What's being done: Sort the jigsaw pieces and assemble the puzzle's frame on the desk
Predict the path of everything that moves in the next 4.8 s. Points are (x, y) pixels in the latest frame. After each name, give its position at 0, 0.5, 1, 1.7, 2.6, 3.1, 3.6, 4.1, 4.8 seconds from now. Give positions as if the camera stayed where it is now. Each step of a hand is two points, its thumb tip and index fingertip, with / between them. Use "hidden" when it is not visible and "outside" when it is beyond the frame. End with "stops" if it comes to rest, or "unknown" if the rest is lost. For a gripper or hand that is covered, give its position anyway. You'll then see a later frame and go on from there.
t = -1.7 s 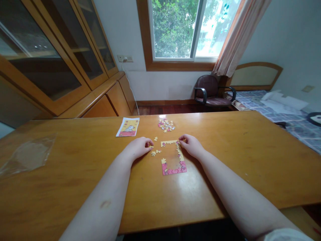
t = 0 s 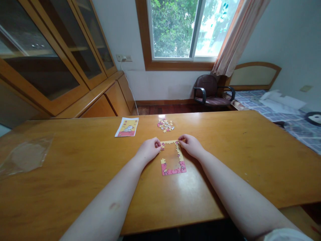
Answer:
left hand: (161, 148)/(160, 148) (161, 150)/(160, 149) (160, 151)/(159, 152) (160, 151)/(160, 151) (161, 152)/(160, 151) (161, 149)/(160, 148) (162, 149)/(160, 147) (163, 151)/(163, 147) (152, 145)/(150, 144)
right hand: (180, 142)/(179, 141) (180, 142)/(179, 141) (165, 150)/(167, 149) (166, 151)/(166, 151) (165, 151)/(166, 149) (167, 146)/(167, 146) (176, 138)/(175, 139) (177, 141)/(177, 140) (178, 137)/(178, 139)

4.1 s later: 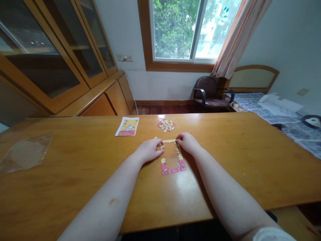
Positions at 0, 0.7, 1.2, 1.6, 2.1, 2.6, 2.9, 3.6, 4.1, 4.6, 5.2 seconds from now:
yellow jigsaw edge piece: hidden (156, 152) (156, 152) (158, 153) (163, 150) stops
left hand: (163, 151)/(163, 146) (152, 144)/(150, 144) (154, 153)/(153, 152) (157, 154)/(155, 152) (161, 151)/(160, 149) (162, 151)/(160, 149) (162, 151)/(160, 149) (162, 151)/(160, 150) (150, 154)/(148, 150) (153, 154)/(155, 152) (155, 155)/(156, 153)

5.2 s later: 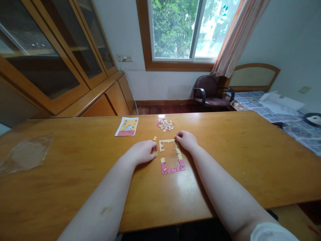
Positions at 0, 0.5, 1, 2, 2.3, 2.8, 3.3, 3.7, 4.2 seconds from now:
yellow jigsaw edge piece: (155, 153) (156, 155) (162, 153) stops
yellow jigsaw edge piece: (154, 138) (154, 138) (154, 138) (154, 138) (154, 138) (154, 138) (155, 140) (155, 143) (156, 150)
left hand: (155, 155)/(156, 153) (153, 156)/(153, 155) (160, 155)/(159, 154) (162, 154)/(163, 152) (161, 154)/(162, 152) (161, 152)/(161, 150) (154, 143)/(156, 141) (154, 144)/(153, 144) (152, 151)/(153, 150)

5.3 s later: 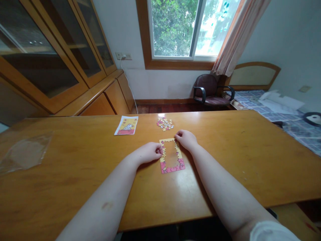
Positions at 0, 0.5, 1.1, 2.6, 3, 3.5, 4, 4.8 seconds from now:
left hand: (160, 157)/(161, 156) (159, 161)/(163, 155) (160, 159)/(165, 153) (159, 157)/(161, 154) (158, 155)/(160, 157) (158, 155)/(160, 155) (161, 156)/(163, 144) (162, 151)/(162, 140)
right hand: (176, 136)/(177, 138) (176, 136)/(177, 138) (167, 157)/(169, 155) (165, 155)/(163, 155) (167, 153)/(166, 153) (166, 152)/(167, 152) (177, 139)/(176, 139) (176, 138)/(176, 139)

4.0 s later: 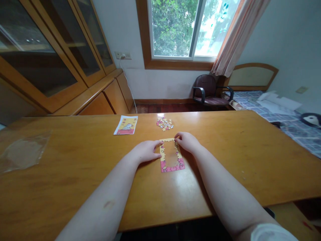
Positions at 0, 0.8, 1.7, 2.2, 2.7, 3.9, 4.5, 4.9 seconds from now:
left hand: (161, 156)/(163, 144) (161, 151)/(162, 139) (161, 149)/(163, 139) (162, 151)/(163, 139) (161, 152)/(163, 140) (153, 133)/(154, 133) (156, 130)/(155, 124) (156, 129)/(155, 126)
right hand: (177, 139)/(176, 139) (176, 138)/(176, 139) (177, 137)/(176, 139) (178, 136)/(177, 137) (176, 136)/(176, 138) (180, 129)/(179, 131) (176, 123)/(176, 125) (175, 123)/(174, 125)

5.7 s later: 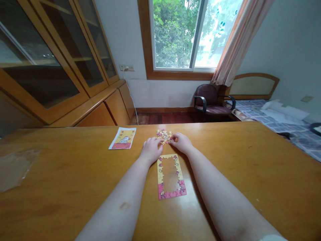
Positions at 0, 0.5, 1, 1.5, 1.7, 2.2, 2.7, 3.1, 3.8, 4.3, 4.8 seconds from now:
left hand: (162, 145)/(164, 143) (164, 148)/(165, 141) (169, 152)/(169, 142) (163, 145)/(163, 147) (161, 143)/(160, 148) (157, 142)/(157, 144) (156, 142)/(156, 142) (159, 147)/(158, 137) (160, 146)/(164, 148) (157, 145)/(161, 146) (166, 150)/(166, 141)
right hand: (169, 142)/(171, 141) (178, 135)/(176, 134) (170, 141)/(169, 139) (171, 141)/(170, 142) (169, 145)/(170, 146) (170, 152)/(170, 149) (178, 144)/(173, 145) (175, 142)/(171, 144) (170, 142)/(165, 141) (175, 138)/(173, 140) (180, 131)/(178, 138)

